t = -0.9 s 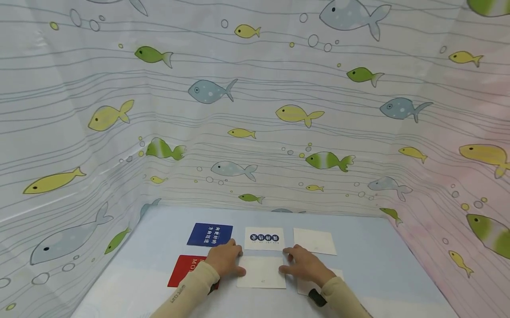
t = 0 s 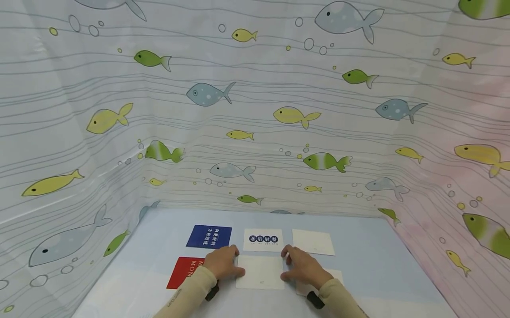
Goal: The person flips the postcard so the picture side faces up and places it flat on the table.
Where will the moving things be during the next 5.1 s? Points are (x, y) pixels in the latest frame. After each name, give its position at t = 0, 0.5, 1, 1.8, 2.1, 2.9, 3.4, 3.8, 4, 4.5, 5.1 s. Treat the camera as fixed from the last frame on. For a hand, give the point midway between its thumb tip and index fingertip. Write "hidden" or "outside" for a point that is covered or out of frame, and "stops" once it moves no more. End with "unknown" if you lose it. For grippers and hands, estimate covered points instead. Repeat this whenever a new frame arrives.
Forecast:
pink postcard with red characters and a white back: (261, 272) (261, 272) (261, 270) (261, 270) (261, 269) (263, 264) (263, 259) (263, 262) (263, 265) (262, 275) (262, 277)
left hand: (237, 268) (238, 265) (239, 265) (239, 261) (241, 259) (242, 254) (243, 253) (243, 265) (242, 269) (239, 283) (239, 286)
right hand: (277, 269) (277, 269) (275, 262) (275, 265) (276, 265) (278, 257) (277, 257) (276, 263) (276, 267) (274, 288) (274, 293)

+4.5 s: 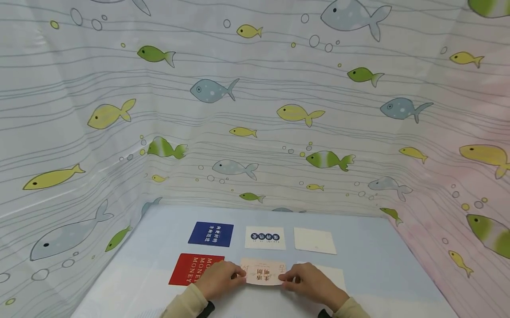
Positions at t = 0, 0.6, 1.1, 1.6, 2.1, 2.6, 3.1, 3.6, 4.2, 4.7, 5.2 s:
left hand: (241, 281) (241, 284) (241, 282) (244, 278) (262, 247) (283, 231) (293, 231) (295, 234) stops
right hand: (276, 286) (276, 291) (277, 288) (276, 284) (293, 261) (314, 248) (330, 245) (329, 240) stops

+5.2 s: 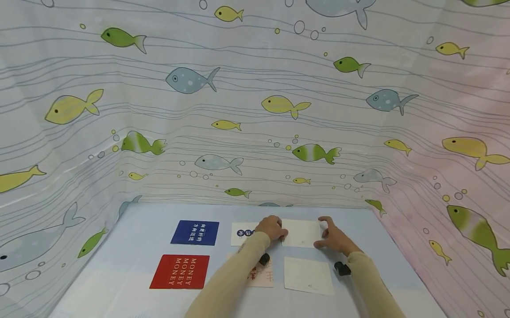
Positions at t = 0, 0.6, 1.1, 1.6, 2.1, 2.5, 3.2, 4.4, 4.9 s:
left hand: (280, 233) (280, 232) (281, 228) (281, 228) (283, 225) (282, 223) (283, 224) (288, 244) (286, 250)
right hand: (314, 234) (314, 229) (314, 233) (315, 231) (315, 229) (314, 225) (314, 224) (319, 243) (317, 250)

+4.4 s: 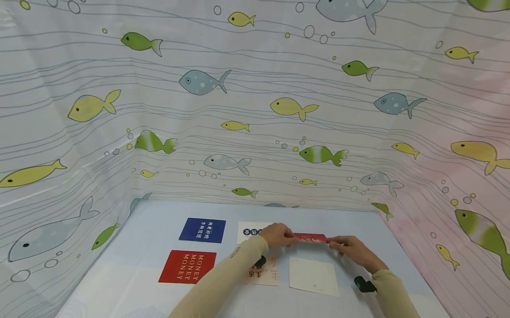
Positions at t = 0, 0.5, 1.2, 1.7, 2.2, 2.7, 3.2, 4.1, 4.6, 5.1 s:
left hand: (293, 244) (292, 250) (291, 250) (291, 248) (291, 245) (291, 243) (290, 242) (293, 253) (292, 267) (292, 271)
right hand: (324, 244) (322, 251) (321, 252) (321, 249) (321, 246) (321, 246) (321, 246) (325, 250) (325, 261) (326, 265)

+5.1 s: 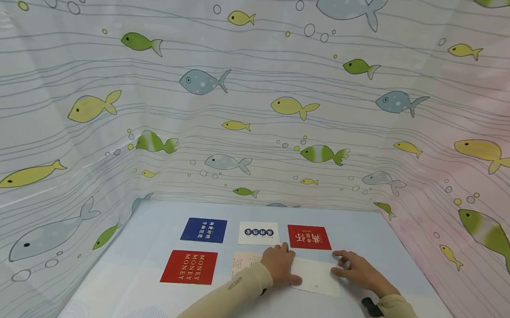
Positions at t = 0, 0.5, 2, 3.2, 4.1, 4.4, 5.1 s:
white postcard with large blue characters: (315, 276) (315, 276) (315, 274) (315, 274) (315, 267) (315, 263) (317, 254)
left hand: (293, 271) (292, 271) (291, 262) (292, 263) (296, 253) stops
right hand: (328, 265) (326, 269) (326, 271) (330, 266) (331, 257) (331, 255) (332, 251)

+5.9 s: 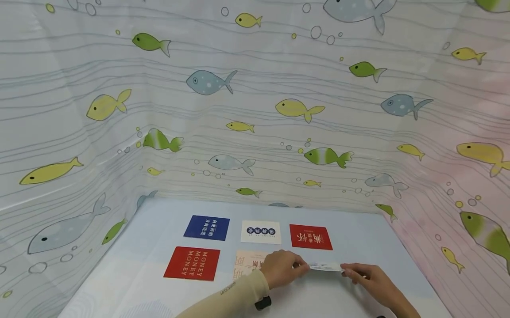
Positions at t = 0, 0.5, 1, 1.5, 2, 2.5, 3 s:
white postcard with large blue characters: (323, 267) (319, 275) (317, 277) (318, 276) (317, 276) (316, 274) (316, 272)
left hand: (305, 272) (300, 288) (298, 290) (299, 291) (299, 291) (298, 287) (298, 284)
right hand: (340, 272) (335, 289) (334, 292) (334, 293) (333, 291) (332, 288) (332, 287)

